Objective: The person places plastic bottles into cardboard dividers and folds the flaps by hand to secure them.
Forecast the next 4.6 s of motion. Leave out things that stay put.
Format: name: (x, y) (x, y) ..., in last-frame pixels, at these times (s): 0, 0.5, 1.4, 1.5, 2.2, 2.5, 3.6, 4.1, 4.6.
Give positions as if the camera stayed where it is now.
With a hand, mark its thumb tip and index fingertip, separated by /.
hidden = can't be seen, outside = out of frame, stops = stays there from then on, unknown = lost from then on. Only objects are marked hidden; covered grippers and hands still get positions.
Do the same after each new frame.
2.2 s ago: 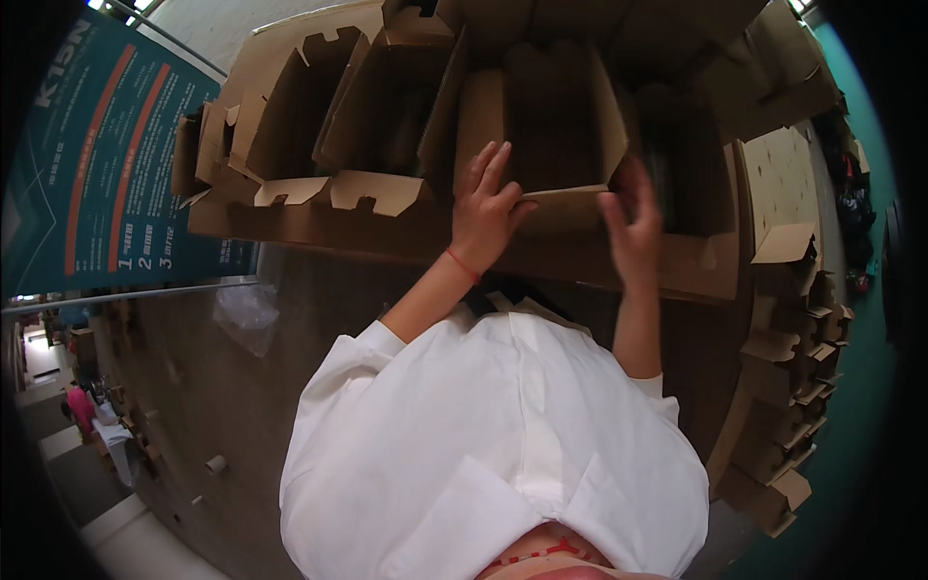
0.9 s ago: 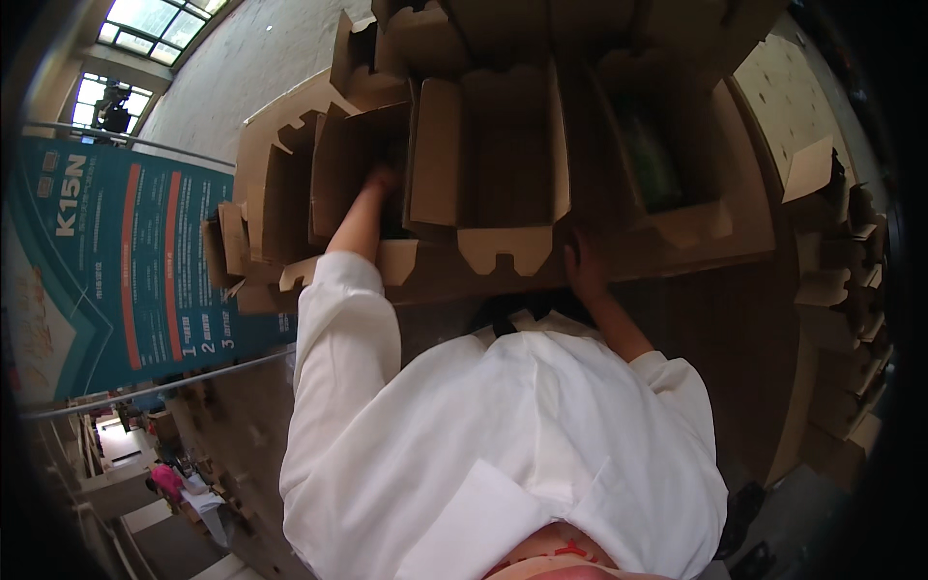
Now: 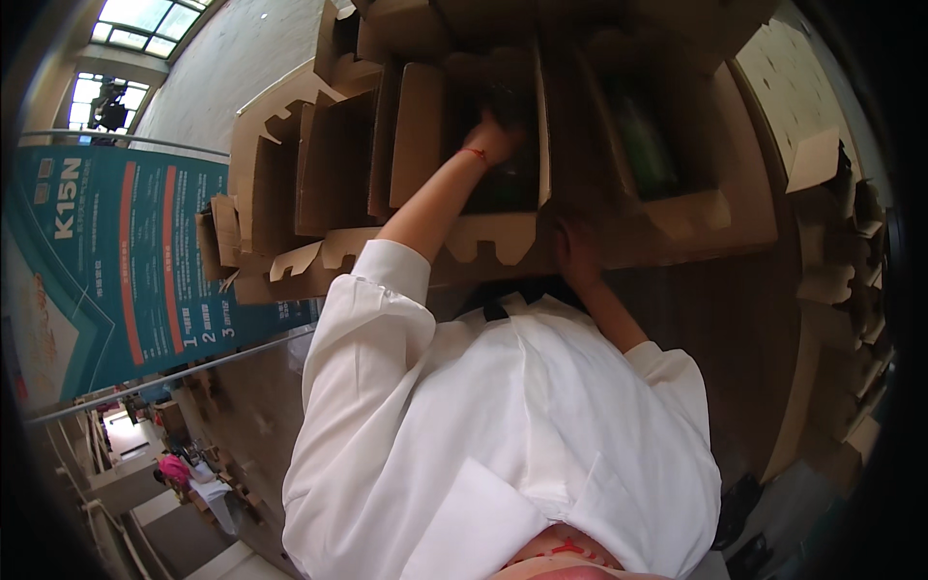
brown cardboard box with flaps: (481, 152) (481, 152) (492, 154) (493, 152) (501, 148) (480, 150) (484, 141) (493, 139) (502, 135)
clear plastic bottle with green cap and label: hidden hidden (495, 138) (510, 144) (518, 147) (518, 147) (518, 147) hidden hidden
left hand: (520, 134)/(484, 103) (394, 163)/(388, 151) (519, 139)/(476, 87) (533, 138)/(488, 91) (498, 139)/(503, 120) (390, 189)/(364, 158) (500, 120)/(485, 98) (490, 172)/(451, 122) (512, 214)/(508, 155)
right hand: (558, 236)/(559, 217) (563, 239)/(562, 223) (541, 182)/(554, 152) (542, 186)/(548, 165) (564, 183)/(567, 197) (548, 227)/(549, 221) (513, 212)/(541, 163) (498, 214)/(497, 178) (600, 218)/(606, 193)

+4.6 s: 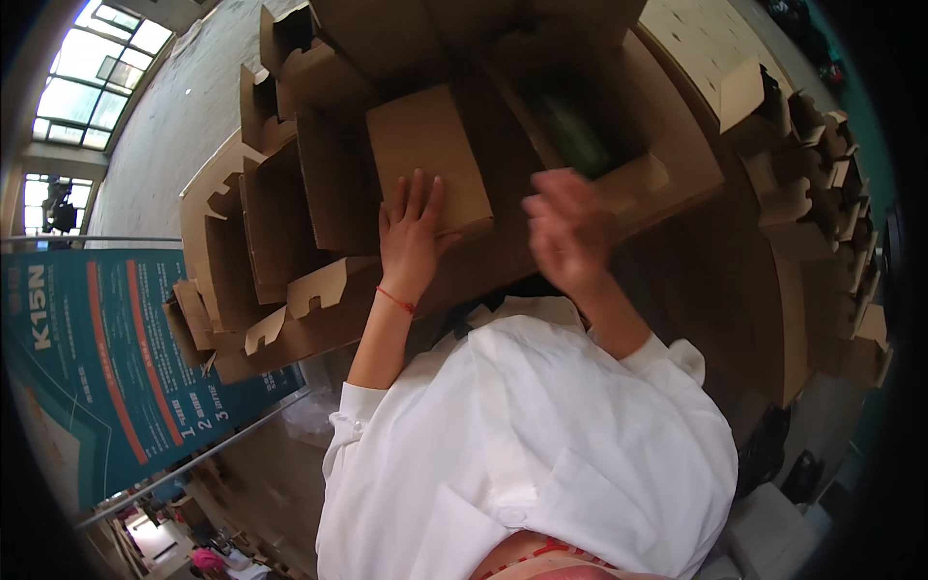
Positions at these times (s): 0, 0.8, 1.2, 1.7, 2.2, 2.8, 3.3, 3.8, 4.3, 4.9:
brown cardboard box with flaps: (429, 162) (439, 161) (439, 161) (439, 161) (439, 161) (439, 161) (439, 161) (441, 155) (502, 104) (508, 107)
brown cardboard box with flaps: (580, 119) (570, 112) (574, 112) (580, 122) (561, 114) (641, 94) (642, 91) (640, 90) (641, 93) (649, 97)
left hand: (459, 234)/(440, 179) (480, 98)/(450, 67) (511, 68)/(490, 45) (532, 72)/(515, 53) (524, 78)/(491, 69) (626, 95)/(595, 84) (370, 152)/(361, 130) (422, 178)/(431, 175) (451, 93)/(419, 98) (445, 101)/(429, 102)
right hand: (540, 215)/(538, 190) (592, 166)/(598, 142) (596, 158)/(655, 116) (612, 141)/(668, 119) (575, 183)/(599, 146) (665, 130)/(667, 117) (672, 116)/(669, 102) (664, 114)/(663, 101) (668, 119)/(667, 106) (549, 77)/(551, 71)

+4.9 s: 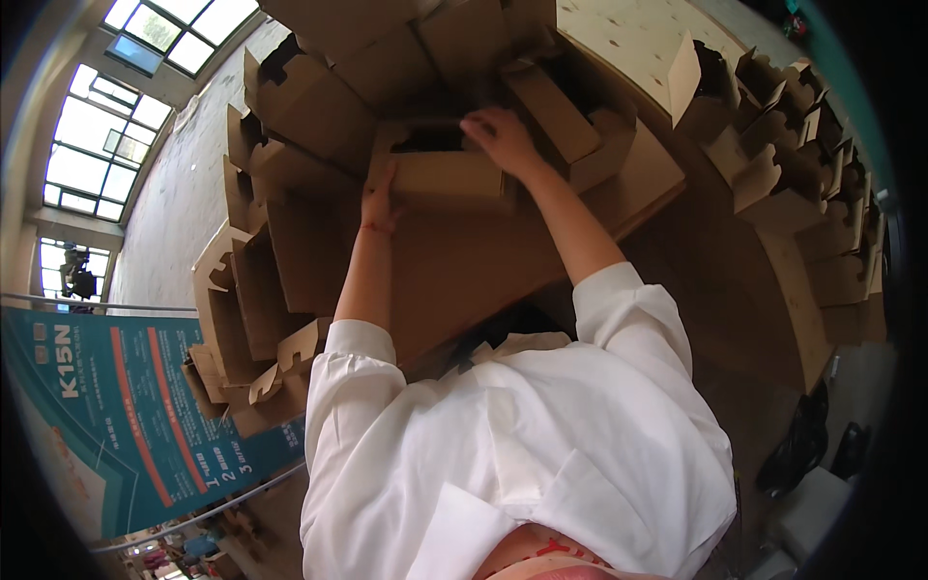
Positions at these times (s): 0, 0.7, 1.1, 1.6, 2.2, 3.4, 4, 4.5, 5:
brown cardboard box with flaps: (442, 162) (446, 167) (446, 167) (446, 167) (446, 167) (448, 171) (440, 164) (450, 175) (467, 180)
left hand: (391, 167)/(384, 169) (583, 115)/(579, 103) (513, 94)/(506, 64) (542, 92)/(524, 79) (565, 82)/(544, 57) (420, 144)/(410, 124) (395, 137)/(403, 151) (392, 155)/(407, 162) (406, 173)/(412, 176)
right hand: (464, 128)/(472, 119) (575, 118)/(586, 113) (600, 112)/(610, 110) (596, 133)/(607, 104) (576, 130)/(586, 105) (571, 132)/(575, 114) (491, 204)/(499, 169) (563, 126)/(579, 100) (566, 124)/(569, 109)

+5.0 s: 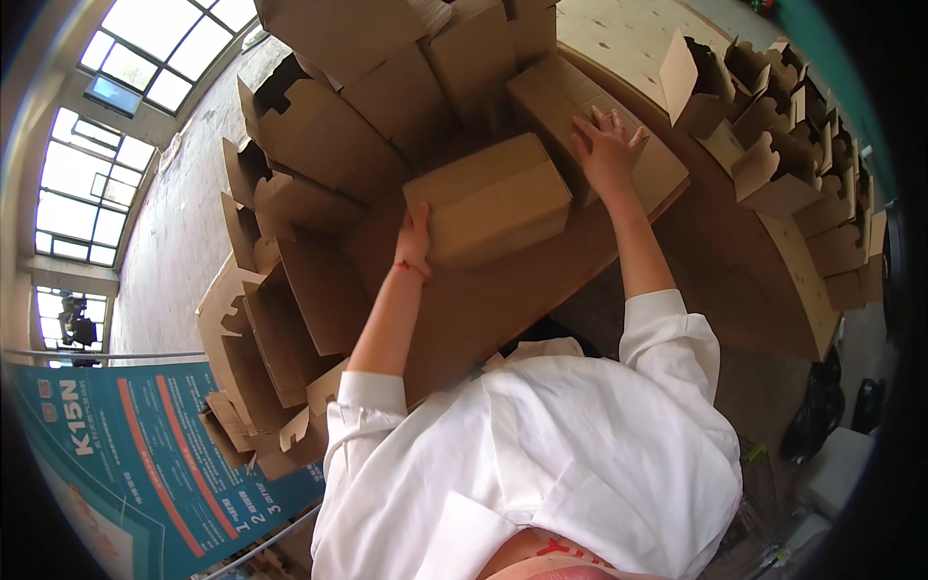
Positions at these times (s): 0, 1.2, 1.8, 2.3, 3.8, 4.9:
brown cardboard box with flaps: (486, 200) (528, 146) stops
brown cardboard box with flaps: (577, 123) (590, 110) stops
brown cardboard box with flaps: (302, 316) (302, 316) (312, 320) (395, 283) (378, 300) (380, 306)
clear plastic bottle with green cap and label: hidden hidden hidden hidden (354, 357) (401, 302)
left hand: (422, 197)/(425, 199) (496, 139)/(472, 140) (370, 321)/(370, 323) (269, 372)/(247, 375) (369, 336)/(331, 329) (420, 257)/(403, 254)
right hand: (577, 135)/(578, 119) (587, 127)/(594, 107) (420, 282)/(401, 247) (433, 259)/(425, 220) (410, 273)/(402, 241) (422, 279)/(409, 244)

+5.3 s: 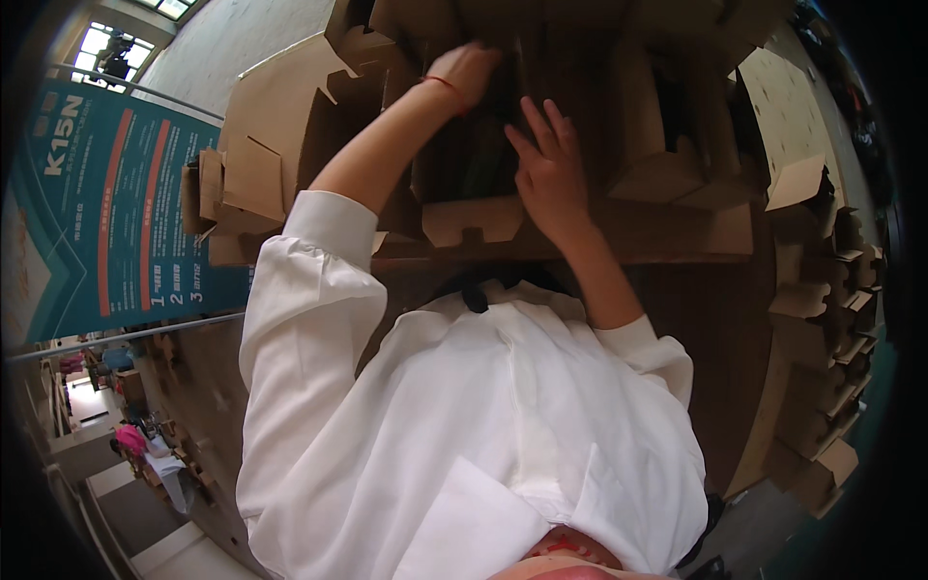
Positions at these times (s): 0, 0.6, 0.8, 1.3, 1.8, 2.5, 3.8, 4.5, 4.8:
brown cardboard box with flaps: (467, 148) (458, 144) (466, 138) (466, 127) (490, 101) (687, 81) (645, 63) stops
brown cardboard box with flaps: (345, 145) (345, 145) (345, 145) (345, 145) (345, 145) (345, 145) (361, 168) (379, 144) (377, 149)
left hand: (480, 86)/(488, 67) (484, 80)/(477, 72) (481, 71)/(459, 46) (438, 177)/(427, 140) (463, 150)/(441, 109) (696, 70)/(648, 31) (319, 190)/(321, 186) (326, 174)/(321, 165) (249, 185)/(220, 188)
right hand: (527, 165)/(511, 133) (468, 169)/(478, 108) (467, 192)/(470, 139) (486, 162)/(502, 119) (526, 153)/(548, 93) (741, 89)/(730, 61) (389, 174)/(409, 139) (443, 139)/(434, 134) (435, 144)/(428, 136)

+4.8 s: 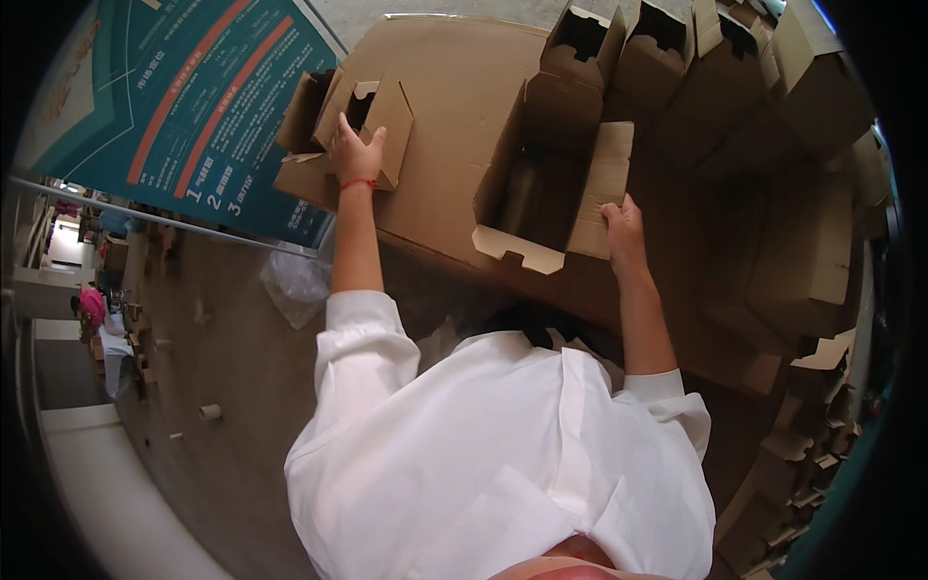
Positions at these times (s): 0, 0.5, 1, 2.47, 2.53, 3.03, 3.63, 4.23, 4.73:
brown cardboard box with flaps: (548, 174) (551, 173) (558, 175) (519, 151) (531, 162) (549, 161) stops
small narrow cardboard box: (370, 130) (374, 82) (378, 110) (379, 117) stops
brown cardboard box with notched flaps: (580, 46) (580, 46) (580, 46) (612, 172) (621, 188) (639, 207) (632, 219) (638, 209) (634, 200)
left hand: (386, 128)/(349, 113) (399, 115)/(390, 114) (414, 128)/(391, 109) (465, 194)/(468, 190) (477, 190)/(481, 189) (527, 179)/(534, 150) (594, 317)/(619, 277) (595, 294)/(618, 272) (595, 279)/(615, 271)
right hand: (607, 203)/(599, 190) (608, 203)/(597, 201) (612, 200)/(604, 196) (594, 240)/(589, 237) (596, 260)/(595, 255) (598, 261)/(622, 252) (637, 203)/(639, 178) (665, 136)/(667, 130) (665, 127)/(663, 129)

